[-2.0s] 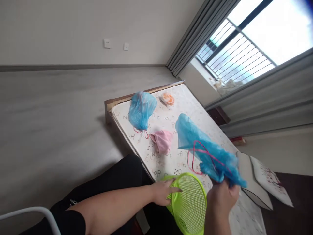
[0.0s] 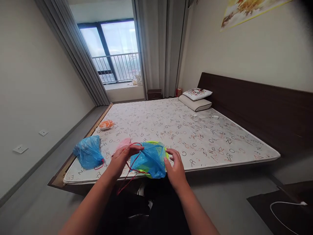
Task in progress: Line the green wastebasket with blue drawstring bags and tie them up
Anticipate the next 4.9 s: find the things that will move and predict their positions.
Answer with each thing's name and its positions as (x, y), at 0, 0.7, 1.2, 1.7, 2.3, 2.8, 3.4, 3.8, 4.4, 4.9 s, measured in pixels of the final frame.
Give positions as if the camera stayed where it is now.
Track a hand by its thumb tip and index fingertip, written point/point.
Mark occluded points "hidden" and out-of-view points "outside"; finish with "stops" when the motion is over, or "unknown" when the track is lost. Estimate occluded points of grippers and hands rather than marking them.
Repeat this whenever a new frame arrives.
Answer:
blue drawstring bag: (150, 161) (140, 163) (144, 163) (141, 164) (137, 160) (141, 159) (143, 167) (144, 166) (145, 170) (144, 156)
left hand: (130, 145)/(140, 149) (138, 167)/(140, 184) (123, 154)/(123, 167) (115, 148)/(119, 152) (145, 178)/(143, 186) (144, 170)/(146, 166) (137, 164)/(136, 165) (128, 158)/(127, 159) (132, 171)/(131, 149) (122, 156)/(123, 149)
right hand: (164, 158)/(164, 152) (136, 158)/(142, 158) (154, 159)/(155, 154) (156, 155)/(157, 154) (136, 177)/(130, 171) (137, 190)/(138, 157) (162, 165)/(153, 166) (152, 161)/(155, 148) (169, 150)/(165, 143) (174, 161)/(170, 155)

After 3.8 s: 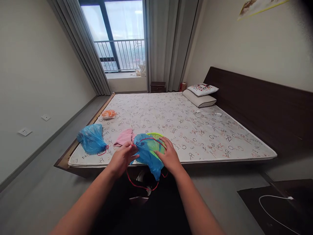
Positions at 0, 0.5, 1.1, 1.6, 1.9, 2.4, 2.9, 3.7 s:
blue drawstring bag: (149, 153) (149, 157) (147, 145) (158, 150) (163, 152) (153, 151) (153, 154) (149, 157)
left hand: (135, 145)/(132, 146) (137, 157)/(136, 137) (126, 143)/(126, 138) unknown
right hand: (156, 150)/(159, 138) (173, 141)/(170, 134) (176, 152)/(173, 146) unknown

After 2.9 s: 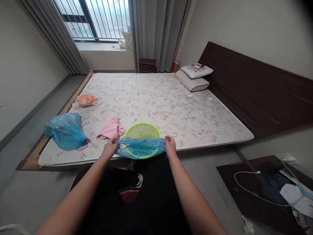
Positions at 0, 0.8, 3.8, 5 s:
green mesh wastebasket: (143, 140) (138, 150) (136, 152) (124, 139)
blue drawstring bag: (142, 148) (137, 152) (133, 150) (127, 141)
left hand: (121, 143)/(120, 140) (130, 133)/(130, 135) (142, 154)/(142, 151) (109, 149)/(107, 145)
right hand: (164, 139)/(165, 137) (154, 133)/(153, 134) (151, 146)/(150, 144) (140, 136)/(136, 138)

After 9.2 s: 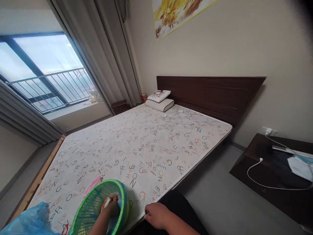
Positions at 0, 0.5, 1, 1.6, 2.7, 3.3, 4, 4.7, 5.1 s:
green mesh wastebasket: (100, 210) (100, 210) (100, 210) (100, 210) (106, 212) (110, 205) (107, 202) (112, 194) (109, 195)
blue drawstring bag: (102, 210) (102, 210) (102, 210) (102, 210) (106, 214) (109, 208) (106, 205) (111, 198) (108, 200)
orange and white plastic bag: hidden (107, 209) (110, 203) stops
right hand: (145, 216)/(145, 213) (145, 222)/(144, 218) (166, 211)/(163, 209) (154, 211)/(152, 210) (122, 199)/(122, 201) (129, 175)/(131, 173) (115, 188)/(113, 179) (128, 174)/(131, 171) (123, 182)/(126, 183)

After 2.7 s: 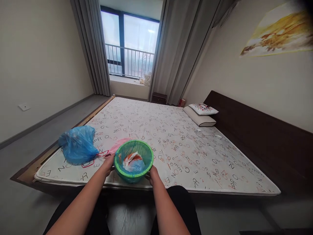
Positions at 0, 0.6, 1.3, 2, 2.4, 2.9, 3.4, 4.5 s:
green mesh wastebasket: (134, 161) (139, 159) (140, 156) (141, 154) (140, 153) (142, 151) (142, 151) (143, 155)
blue drawstring bag: (134, 163) (139, 160) (140, 157) (141, 156) (139, 155) (140, 152) (140, 152) (143, 157)
left hand: (119, 153)/(120, 156) (125, 151)/(124, 151) (132, 149)/(133, 146) (128, 146)/(126, 148) (126, 146)/(126, 149) (123, 141)/(126, 138) (124, 143)/(126, 138) (122, 142)/(122, 146)
right hand: (148, 162)/(145, 164) (161, 151)/(162, 151) (150, 152)/(150, 145) (159, 150)/(160, 149) (155, 152)/(155, 155) (158, 152)/(157, 149) (156, 153)/(157, 152) (163, 148)/(165, 145)

